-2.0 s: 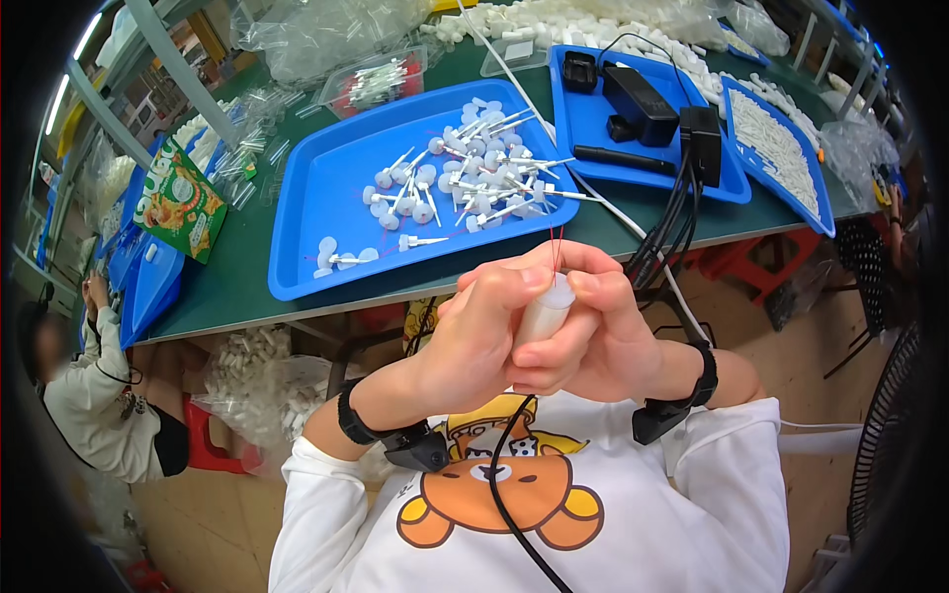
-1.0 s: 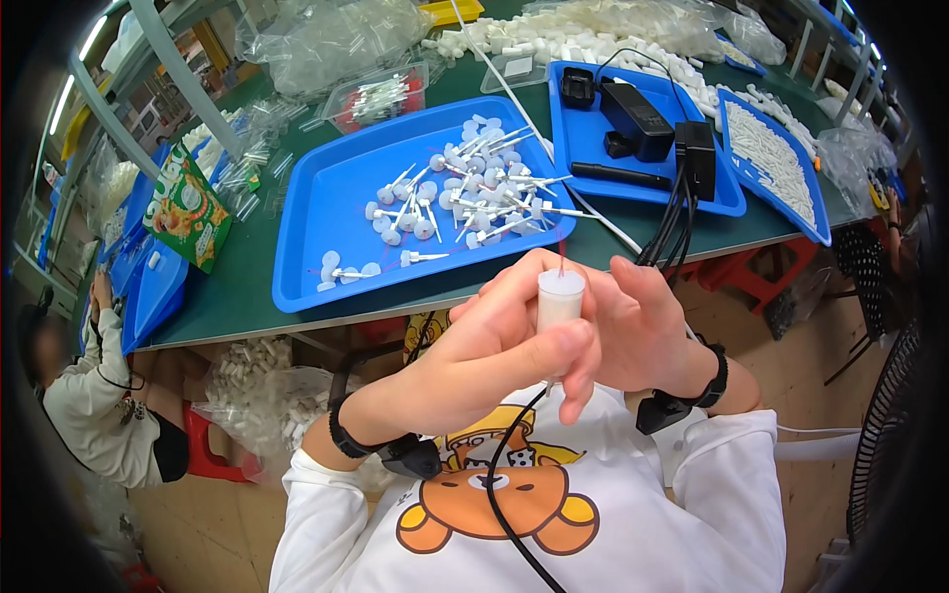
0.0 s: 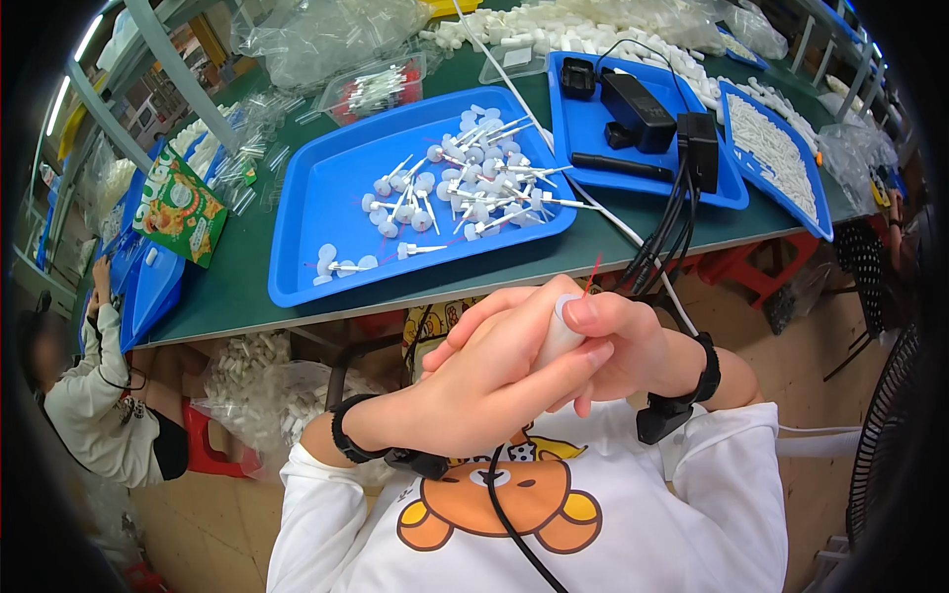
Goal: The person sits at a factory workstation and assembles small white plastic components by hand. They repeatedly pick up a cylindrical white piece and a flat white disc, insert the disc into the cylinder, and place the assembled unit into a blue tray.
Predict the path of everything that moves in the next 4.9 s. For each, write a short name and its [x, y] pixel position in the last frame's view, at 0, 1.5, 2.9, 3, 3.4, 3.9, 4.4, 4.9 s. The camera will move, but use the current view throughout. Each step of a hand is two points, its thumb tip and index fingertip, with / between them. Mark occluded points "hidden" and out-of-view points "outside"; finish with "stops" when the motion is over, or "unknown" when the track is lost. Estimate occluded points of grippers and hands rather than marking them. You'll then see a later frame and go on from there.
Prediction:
assembled white cylinder with cap and red wires: [560, 329] [564, 317] [565, 321] [555, 312] [164, 296] [254, 397] hidden hidden
left hand: [600, 349]/[586, 349] [583, 331]/[585, 316] [586, 337]/[585, 324] [581, 338]/[578, 327] [159, 295]/[190, 283] [255, 404]/[247, 420] [189, 450]/[211, 443] [275, 334]/[304, 315]
right hand: [570, 307]/[462, 342] [553, 267]/[463, 310] [568, 272]/[478, 309] [571, 267]/[470, 303] [669, 269]/[510, 278] [612, 316]/[496, 322] [458, 314]/[445, 315] [372, 200]/[376, 184]

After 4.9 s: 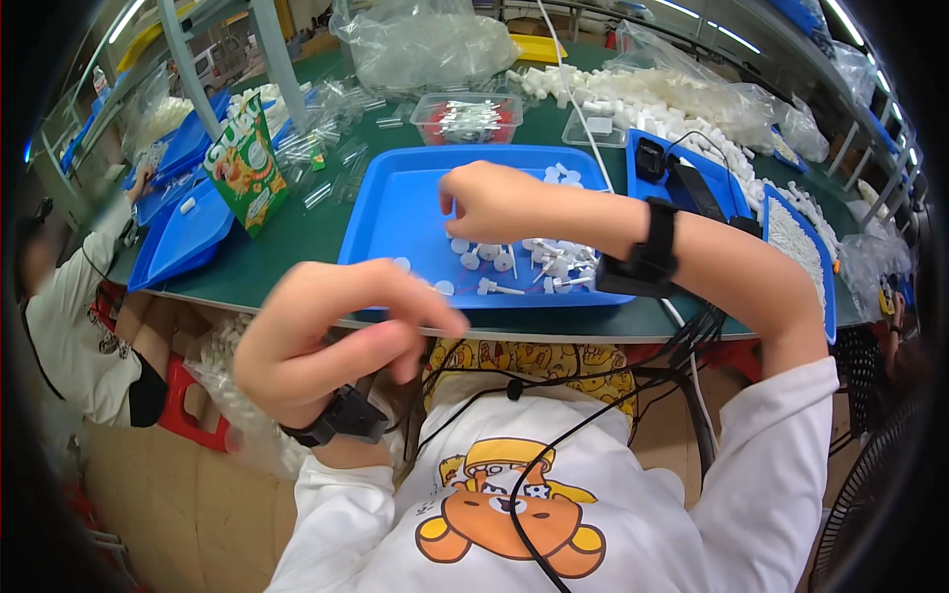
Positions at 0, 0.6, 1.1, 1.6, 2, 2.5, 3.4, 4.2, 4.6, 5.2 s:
white disc with stem and red wires: hidden hidden hidden hidden hidden [761, 202] [673, 397] [677, 380] [669, 362] [671, 377]
white slit hollow cylinder: hidden hidden hidden hidden hidden [715, 154] [588, 346] [596, 337] [611, 343] [606, 352]
left hand: [398, 347]/[436, 334] [523, 344]/[533, 335] [534, 372]/[542, 356] [555, 369]/[552, 357] [581, 410]/[584, 397] [586, 333]/[598, 311] [591, 369]/[596, 334] [593, 346]/[598, 291] [595, 346]/[597, 290] [595, 356]/[606, 305]
right hand: [454, 230]/[456, 215] [451, 236]/[445, 225] [692, 94]/[679, 91] [746, 171]/[747, 179] [747, 168]/[751, 173] [766, 203]/[750, 172] [658, 415]/[654, 373] [666, 396]/[658, 352] [667, 382]/[655, 338] [661, 393]/[656, 352]

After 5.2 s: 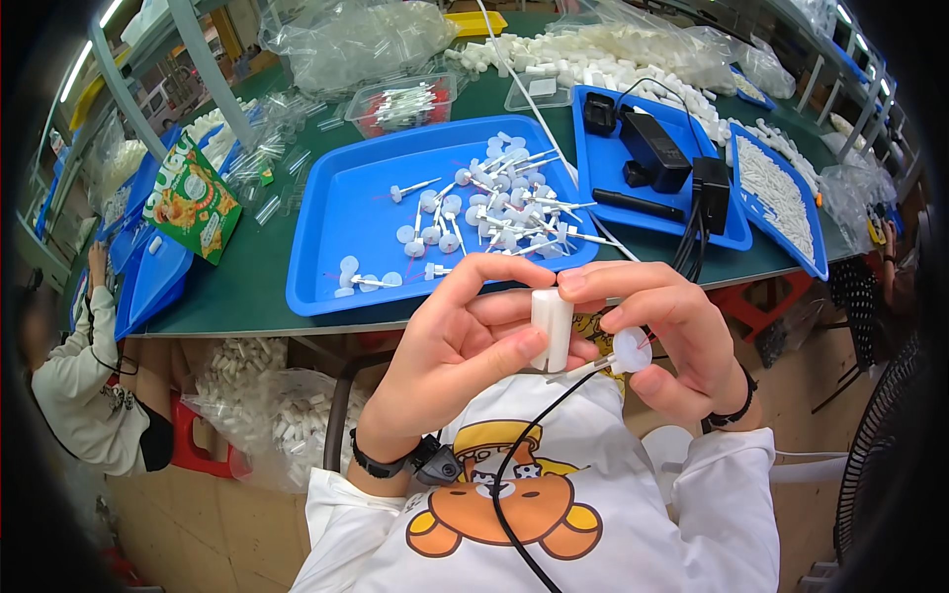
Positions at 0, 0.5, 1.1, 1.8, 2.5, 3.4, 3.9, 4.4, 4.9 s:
white disc with stem and red wires: [630, 350] [608, 356] [586, 317] [580, 308] [588, 312] [578, 320] [595, 308] [628, 310] [659, 282]
white slit hollow cylinder: [550, 329] [548, 319] [567, 336] [570, 337] [558, 322] [554, 325] [577, 320] [586, 320] [622, 302]
left hand: [537, 335]/[547, 276] [543, 329]/[541, 282] [568, 340]/[565, 299] [565, 347]/[553, 280] [569, 336]/[562, 296] [555, 348]/[552, 315] [562, 347]/[560, 300] [571, 345]/[560, 307] [380, 272]/[370, 249]
right hand: [623, 369]/[607, 324] [598, 376]/[586, 331] [583, 342]/[581, 298] [587, 316]/[570, 300] [591, 344]/[577, 293] [559, 364]/[551, 298] [582, 348]/[578, 291] [595, 347]/[597, 294] [622, 301]/[631, 275]

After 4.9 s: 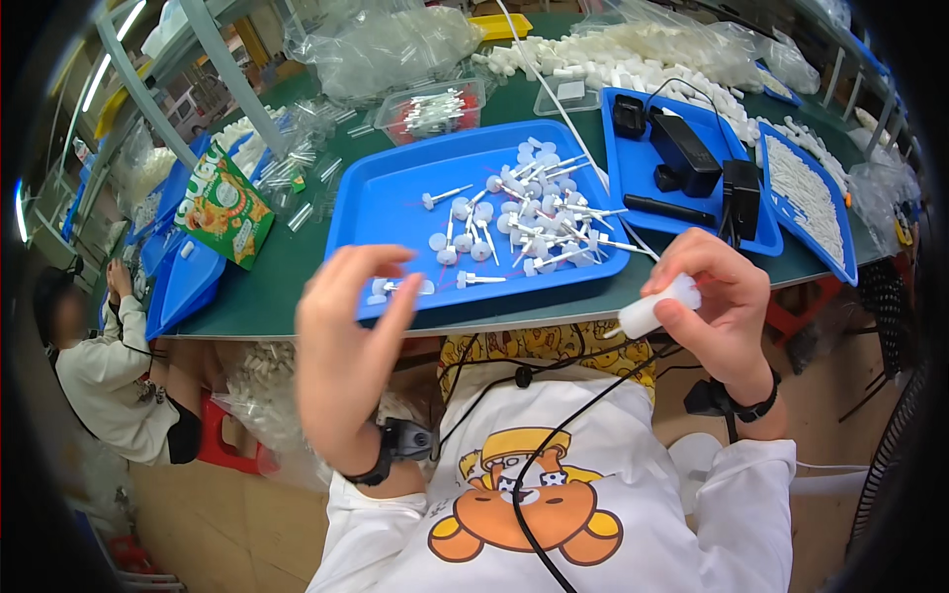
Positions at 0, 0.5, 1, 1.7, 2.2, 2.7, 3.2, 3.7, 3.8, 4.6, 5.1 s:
white disc with stem and red wires: [687, 292] [719, 282] [714, 301] [702, 313] [733, 342] [755, 354] [696, 351] [668, 322] [664, 319] [644, 302] [616, 299]
white slit hollow cylinder: [649, 313] [683, 305] [675, 318] [665, 331] [683, 346] [701, 359] [646, 350] [632, 330] [629, 327] [624, 335] [601, 333]
clear plastic tube: hidden hidden hidden [264, 196] [541, 350] [589, 369] [602, 361] [613, 335] [609, 335] [618, 346] [599, 338]
left hand: [409, 284]/[400, 261] [265, 230]/[263, 234] [301, 225]/[293, 216] [282, 194]/[273, 175] [574, 386]/[581, 294] [607, 392]/[611, 326] [624, 385]/[612, 343] [622, 360]/[607, 332] [615, 363]/[606, 335] [621, 305]/[663, 292] [600, 304]/[640, 285]
right hand: [650, 311]/[659, 286] [686, 307]/[691, 269] [674, 332]/[689, 290] [659, 361]/[674, 306] [685, 398]/[703, 332] [692, 396]/[722, 338] [641, 378]/[662, 336] [627, 351]/[636, 306] [624, 345]/[632, 306] [645, 334]/[667, 271] [616, 327]/[636, 304]

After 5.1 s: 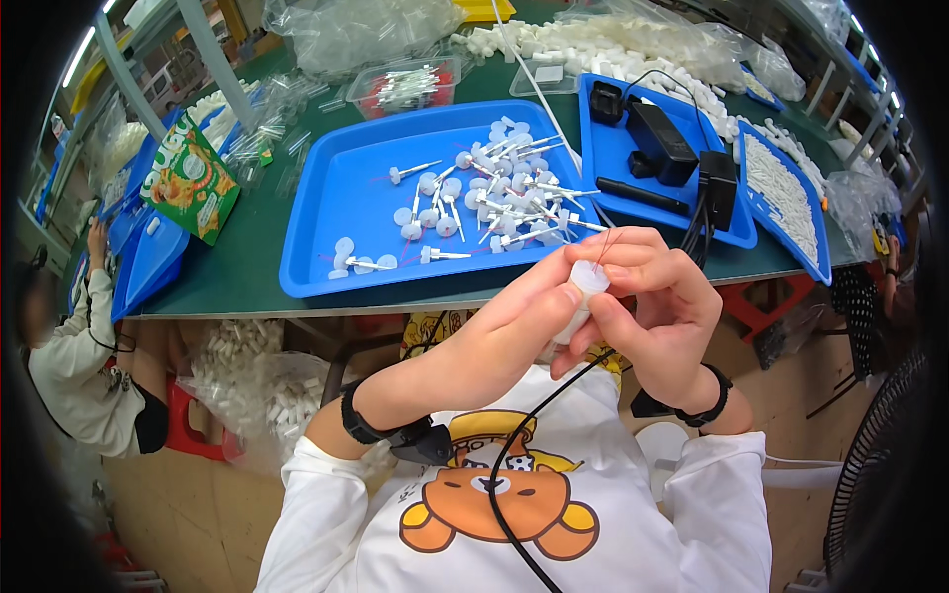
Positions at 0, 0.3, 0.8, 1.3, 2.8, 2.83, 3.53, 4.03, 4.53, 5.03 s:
white disc with stem and red wires: [589, 277] [584, 281] [573, 287] [573, 305] [577, 305] [576, 303] [576, 313] [564, 295] [550, 318] [538, 309]
white slit hollow cylinder: [572, 311] [568, 313] [550, 318] [552, 332] [566, 335] [565, 333] [559, 337] [555, 321] [547, 343] [536, 322]
clear plastic tube: [569, 317] [565, 317] [550, 319] [552, 332] [566, 335] [565, 333] [559, 337] [555, 321] [547, 343] [536, 322]
left hand: [573, 281]/[614, 265] [571, 284]/[609, 275] [563, 268]/[595, 278] [580, 284]/[609, 295] [590, 291]/[625, 311] [586, 289]/[623, 310] [567, 283]/[618, 310] [558, 266]/[613, 293] [558, 324]/[568, 336] [545, 316]/[540, 342]
right hand: [587, 307]/[610, 282] [589, 305]/[609, 290] [600, 307]/[591, 293] [607, 289]/[585, 223] [576, 290]/[508, 333] [575, 289]/[508, 331] [592, 296]/[545, 305] [586, 277]/[541, 293] [555, 338]/[530, 334] [514, 345]/[514, 333]

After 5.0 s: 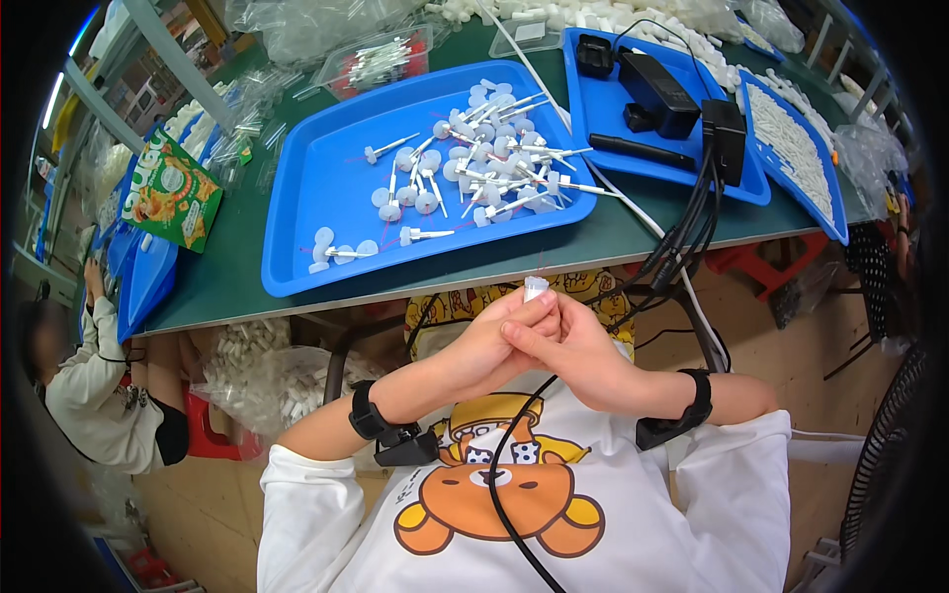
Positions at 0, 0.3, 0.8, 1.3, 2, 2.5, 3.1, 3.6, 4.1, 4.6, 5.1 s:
white disc with stem and red wires: [535, 283] [537, 282] [537, 279] [539, 276] [537, 313] [543, 292] [535, 279] [538, 276] [536, 271] [535, 286] [513, 299]
white slit hollow cylinder: [534, 298] [536, 295] [533, 291] [537, 287] [532, 346] [535, 312] [534, 295] [541, 288] [539, 294] [536, 301] [507, 337]
clear plastic tube: [534, 298] [536, 295] [533, 291] [537, 287] [532, 346] [535, 312] [534, 295] [541, 288] [539, 294] [536, 301] [507, 337]
left hand: [543, 290]/[540, 319] [547, 285]/[540, 320] [546, 283]/[562, 315] [553, 284]/[567, 309] [558, 348]/[563, 342] [553, 308]/[564, 327] [546, 291]/[564, 304] [553, 283]/[573, 293] [564, 283]/[577, 291] [545, 295]/[567, 302] [486, 281]/[517, 354]
right hand: [510, 325]/[512, 310] [514, 322]/[515, 312] [509, 314]/[514, 321] [522, 300]/[519, 323] [547, 411]/[515, 323] [518, 340]/[511, 325] [513, 307]/[504, 320] [523, 301]/[521, 318] [521, 281]/[521, 314] [511, 327]/[514, 311] [546, 357]/[536, 298]

